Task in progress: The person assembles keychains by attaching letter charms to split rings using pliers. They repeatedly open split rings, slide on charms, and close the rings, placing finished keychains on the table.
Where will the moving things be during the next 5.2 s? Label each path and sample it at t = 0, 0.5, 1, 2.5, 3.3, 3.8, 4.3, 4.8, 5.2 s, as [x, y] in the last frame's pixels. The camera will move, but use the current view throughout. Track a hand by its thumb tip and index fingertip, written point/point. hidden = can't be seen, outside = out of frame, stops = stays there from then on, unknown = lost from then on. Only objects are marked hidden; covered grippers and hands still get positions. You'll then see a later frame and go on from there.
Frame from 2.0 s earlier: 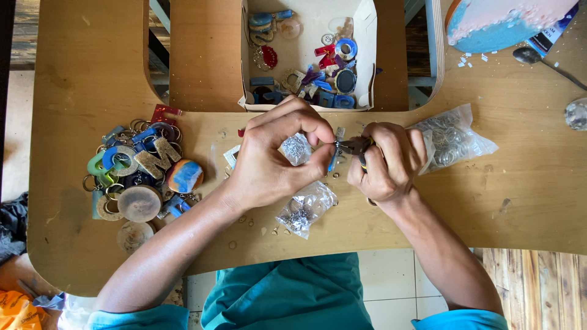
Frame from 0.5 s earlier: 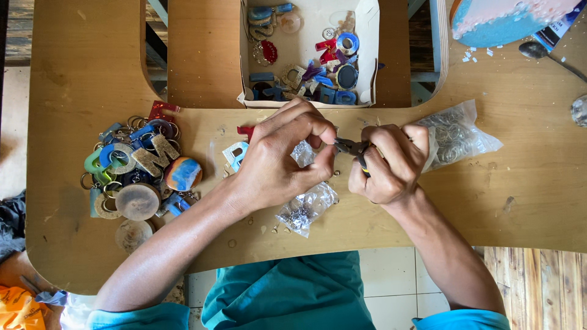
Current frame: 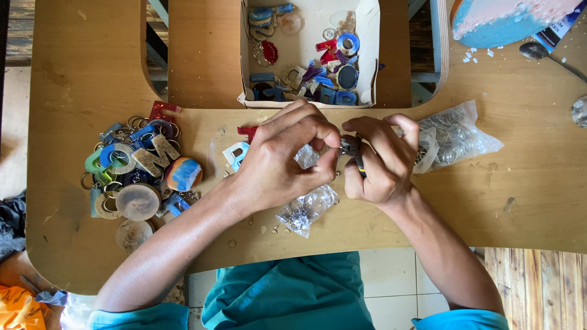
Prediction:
black and yellow needle-nose pliers: [354, 147] [354, 147] [354, 146] [403, 124] [411, 136] [410, 127] [406, 139] [388, 144] [351, 139]
gold and blue letter N charm: hidden [338, 161] [341, 155] hidden hidden hidden hidden hidden [336, 107]
left hand: [332, 143]/[332, 148] [330, 140]/[332, 145] [335, 139]/[337, 142] [346, 149]/[346, 147] [340, 150]/[354, 143] [341, 149]/[352, 138] [345, 150]/[344, 143] [337, 144]/[336, 143] [323, 125]/[321, 131]
right hand: [360, 151]/[350, 146] [363, 148]/[360, 153] [363, 149]/[360, 152] [350, 151]/[353, 143] [358, 146]/[361, 135] [359, 139]/[359, 132] [355, 147]/[354, 142] [351, 143]/[345, 135] [350, 151]/[341, 126]

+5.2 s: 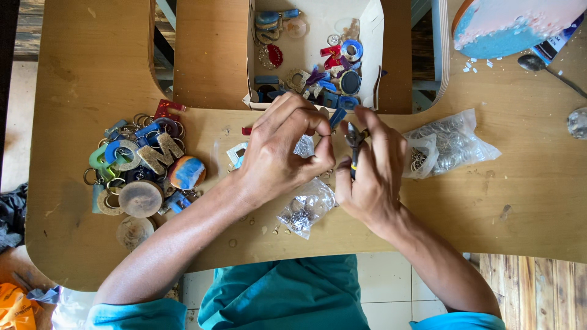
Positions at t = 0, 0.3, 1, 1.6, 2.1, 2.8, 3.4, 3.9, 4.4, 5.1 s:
black and yellow needle-nose pliers: [355, 142] [343, 144] [341, 144] [339, 146] [347, 147] [349, 151] [356, 150] [358, 148] [350, 150] [347, 155]
gold and blue letter N charm: [342, 110] [339, 108] [338, 110] [333, 108] [340, 127] [333, 144] [340, 136] [338, 145] hidden hidden
metal split ring with chain: hidden hidden hidden hidden hidden hidden hidden [325, 159] [331, 145] [323, 145]
left hand: [329, 128]/[327, 133] [328, 126]/[327, 131] [329, 126]/[325, 127] [330, 134]/[327, 131] [333, 141]/[328, 141] [331, 138]/[329, 134] [336, 138]/[341, 124] [350, 144]/[345, 132] [342, 141]/[336, 133] [337, 142]/[338, 140]
right hand: [353, 155]/[345, 129] [346, 164]/[339, 152] [342, 169]/[330, 152] [343, 169]/[332, 157] [349, 165]/[334, 153] [354, 165]/[342, 172] [355, 169]/[353, 169] [352, 159]/[350, 176] [349, 167]/[345, 176] [349, 169]/[342, 178]

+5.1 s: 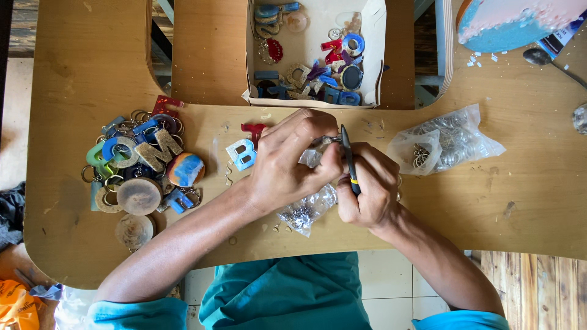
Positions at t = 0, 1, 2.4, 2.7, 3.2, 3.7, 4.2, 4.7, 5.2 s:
black and yellow needle-nose pliers: [348, 151] [358, 141] [352, 138] [350, 139] [362, 145] [360, 162] [360, 160] [356, 164] [357, 169]
gold and blue letter N charm: hidden [329, 163] [326, 158] [324, 158] [326, 167] [321, 182] [314, 189] [307, 185] [308, 187]
metal split ring with chain: [323, 141] [324, 138] [323, 134] [320, 134] [319, 143] [316, 161] [316, 168] [309, 166] [310, 168]
left hand: [337, 139]/[338, 136] [333, 145]/[345, 138] [331, 138]/[309, 127] [329, 136]/[305, 128] [332, 143]/[315, 129] [333, 162]/[330, 145] [331, 168]/[329, 146] [326, 164]/[325, 146] [327, 170]/[327, 149]
right hand: [350, 166]/[342, 175] [368, 152]/[352, 132] [365, 159]/[358, 139] [361, 162]/[354, 143] [364, 164]/[347, 125] [359, 145]/[360, 139] [371, 149]/[356, 132] [365, 151]/[353, 143] [371, 161]/[370, 168]

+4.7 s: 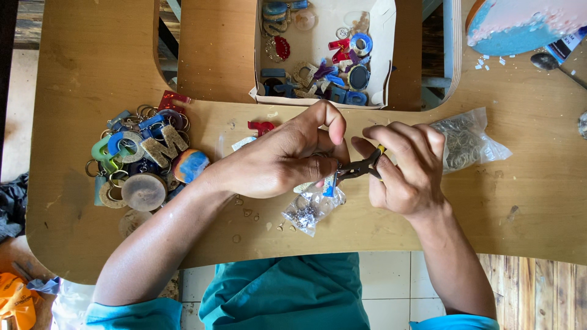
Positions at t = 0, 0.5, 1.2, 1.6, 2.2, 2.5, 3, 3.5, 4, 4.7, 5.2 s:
black and yellow needle-nose pliers: [365, 166] [366, 171] [381, 153] [380, 144] [374, 141] [384, 139] [361, 151] [346, 155] [460, 171] outside outside
gold and blue letter N charm: [317, 186] [318, 188] [323, 182] [179, 166] [145, 162] hidden hidden hidden hidden [161, 158] [161, 158]
metal split ring with chain: [319, 167] [320, 168] [309, 155] [135, 153] [123, 154] hidden hidden hidden hidden hidden hidden
rounded blue resin charm: [275, 8] [275, 8] [275, 8] [275, 8] [275, 8] [275, 8] [284, 10] [294, 11] [306, 13] hidden hidden
left hand: [336, 165]/[337, 147] [337, 171]/[338, 151] [332, 161]/[340, 159] [183, 156]/[186, 134] [140, 152]/[137, 142] [174, 134]/[168, 117] [282, 35]/[284, 22] [273, 30]/[274, 33] [307, 18]/[305, 15] [388, 162]/[386, 170] [400, 157]/[393, 165]
right hand: [375, 152]/[362, 144] [381, 163]/[378, 170] [383, 149]/[369, 138] [379, 145]/[357, 132] [374, 144]/[353, 131] [379, 143]/[360, 130] [354, 148]/[351, 137] [352, 155]/[339, 145] [428, 156]/[409, 152] [539, 104]/[525, 97] [535, 104]/[519, 96]

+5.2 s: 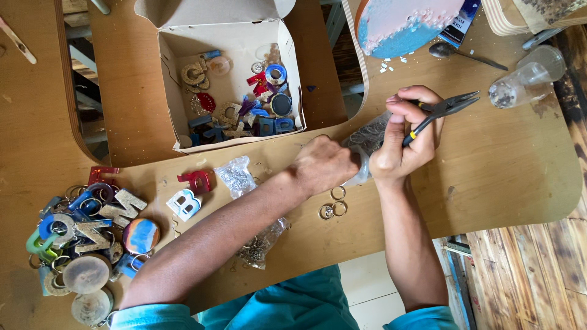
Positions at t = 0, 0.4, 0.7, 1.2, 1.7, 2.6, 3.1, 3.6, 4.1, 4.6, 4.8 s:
black and yellow needle-nose pliers: [440, 110] [435, 110] [437, 110] [386, 120] [344, 172] [329, 156] [318, 157] [314, 164] [318, 167] [326, 150] [325, 150]
rounded blue resin charm: hidden hidden hidden [293, 157] [253, 176] [240, 187] [233, 196] [230, 193] [229, 194] [232, 194] [237, 196]
small metal jump ring: hidden hidden hidden hidden [297, 177] [284, 180] [278, 181] [273, 183] [275, 185] [282, 183] [283, 182]
left hand: [339, 166]/[336, 175] [342, 169]/[339, 178] [351, 164]/[348, 165] [324, 163]/[330, 159] [286, 182]/[294, 183] [271, 181]/[278, 176] [268, 183]/[272, 181] [264, 179]/[270, 180] [269, 187]/[273, 187] [270, 187]/[273, 183] [274, 187]/[278, 178]
right hand: [399, 110]/[388, 105] [399, 111]/[386, 106] [398, 110]/[387, 107] [344, 151]/[338, 136] [298, 181]/[301, 171] [292, 180]/[294, 173] [283, 185]/[287, 177] [276, 187]/[283, 181] [281, 187]/[284, 180] [293, 183]/[293, 176] [291, 185]/[292, 176]

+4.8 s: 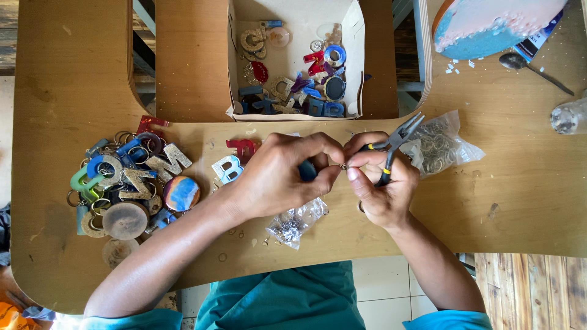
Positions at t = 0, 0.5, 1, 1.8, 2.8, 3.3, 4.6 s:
black and yellow needle-nose pliers: [394, 141] [370, 128] [362, 151] [342, 167] [345, 176] [329, 183] [352, 161]
rounded blue resin charm: [307, 171] [300, 168] [293, 166] [281, 164] [285, 168] [293, 164] [305, 174]
small metal jump ring: [344, 166] [335, 162] [324, 158] [319, 154] [322, 170] [302, 182] hidden
left hand: [336, 170]/[342, 161] [337, 175]/[337, 176] [321, 154]/[323, 155] [314, 151]/[316, 153] [304, 119]/[312, 133] [299, 115]/[306, 126] [311, 134]/[324, 140]
right hand: [350, 171]/[351, 162] [347, 171]/[341, 171] [355, 155]/[338, 142] [350, 166]/[340, 174] [349, 172]/[347, 181] [330, 179]/[332, 190] [349, 165]/[337, 176]

